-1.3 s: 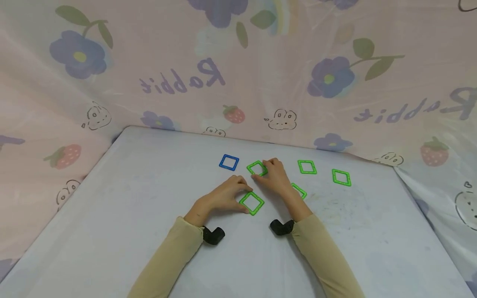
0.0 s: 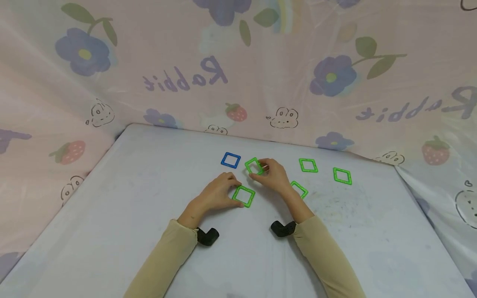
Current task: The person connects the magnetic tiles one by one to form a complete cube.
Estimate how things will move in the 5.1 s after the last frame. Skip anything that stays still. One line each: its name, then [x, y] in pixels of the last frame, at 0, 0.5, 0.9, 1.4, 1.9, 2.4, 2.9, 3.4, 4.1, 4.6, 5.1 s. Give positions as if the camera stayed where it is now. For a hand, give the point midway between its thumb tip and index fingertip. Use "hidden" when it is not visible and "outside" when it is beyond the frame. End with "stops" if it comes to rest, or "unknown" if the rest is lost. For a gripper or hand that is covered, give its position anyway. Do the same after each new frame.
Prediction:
green square magnetic tile: [254, 167] [252, 171] [249, 178] [249, 183] [250, 186] [250, 187] [251, 187] [250, 186] [251, 186] [249, 183] [249, 181]
left hand: [244, 197] [241, 195] [239, 194] [238, 193] [239, 191] [239, 191] [239, 191] [239, 191] [237, 191] [234, 192] [233, 196]
right hand: [256, 168] [252, 170] [250, 177] [251, 182] [252, 185] [252, 186] [252, 188] [251, 183] [255, 181] stops

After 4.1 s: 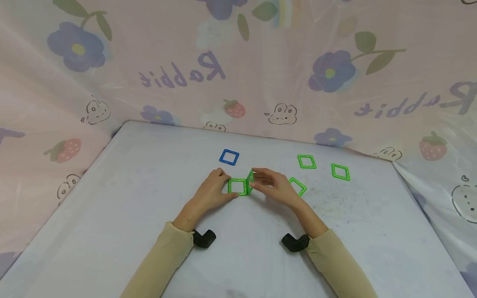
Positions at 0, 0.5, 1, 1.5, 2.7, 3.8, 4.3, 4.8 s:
green square magnetic tile: [250, 183] [248, 180] [247, 179] [245, 175] stops
right hand: [254, 178] [253, 178] [254, 177] [253, 174] [252, 170] [252, 168] [252, 169] [253, 161]

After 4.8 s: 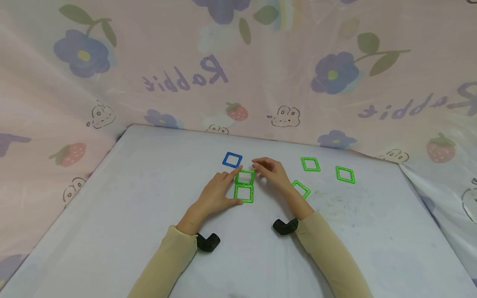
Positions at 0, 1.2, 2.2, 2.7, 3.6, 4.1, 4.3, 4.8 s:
blue square magnetic tile: [233, 160] [233, 160] [243, 157] [251, 157] [263, 168] [263, 173] [263, 176] [261, 182]
right hand: [256, 164] [238, 160] [246, 160] [254, 160] [265, 168] [265, 173] [265, 176] [262, 184]

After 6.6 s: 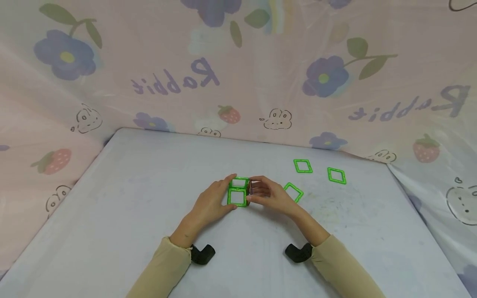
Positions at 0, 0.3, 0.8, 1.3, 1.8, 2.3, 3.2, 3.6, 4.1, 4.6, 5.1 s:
green square magnetic tile: [237, 197] [237, 197] [239, 197] [242, 198] [243, 197] [243, 196] [246, 193] stops
blue square magnetic tile: [249, 190] [249, 190] [250, 189] [251, 188] [250, 186] [249, 182] [247, 179] stops
right hand: [250, 190] [250, 190] [253, 187] [254, 189] [256, 187] [258, 186] [258, 181] [258, 181] [258, 181] [260, 181] [269, 181]

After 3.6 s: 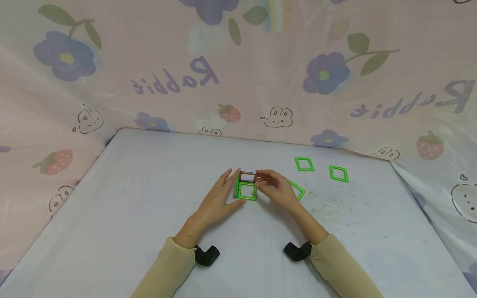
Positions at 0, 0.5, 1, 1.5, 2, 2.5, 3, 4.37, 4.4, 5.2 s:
green square magnetic tile: [296, 191] [296, 191] [296, 191] [296, 191] [296, 191] [291, 191] [286, 190] [266, 186] [266, 186] [262, 187]
right hand: [259, 180] [259, 180] [260, 179] [270, 179] [283, 183] [289, 188] [285, 188] [269, 183] [268, 183] [264, 185]

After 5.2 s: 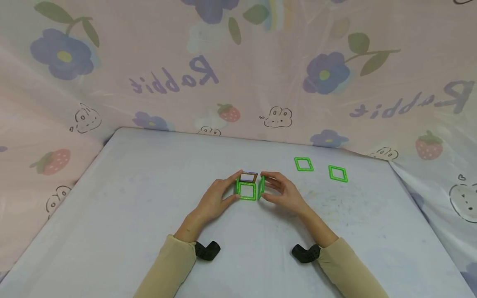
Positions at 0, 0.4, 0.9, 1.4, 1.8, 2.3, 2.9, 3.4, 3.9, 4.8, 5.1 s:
green square magnetic tile: [238, 185] [237, 185] [237, 185] [237, 185] [238, 184] [239, 183] [238, 183] [239, 184] [241, 190] [246, 195] [248, 196]

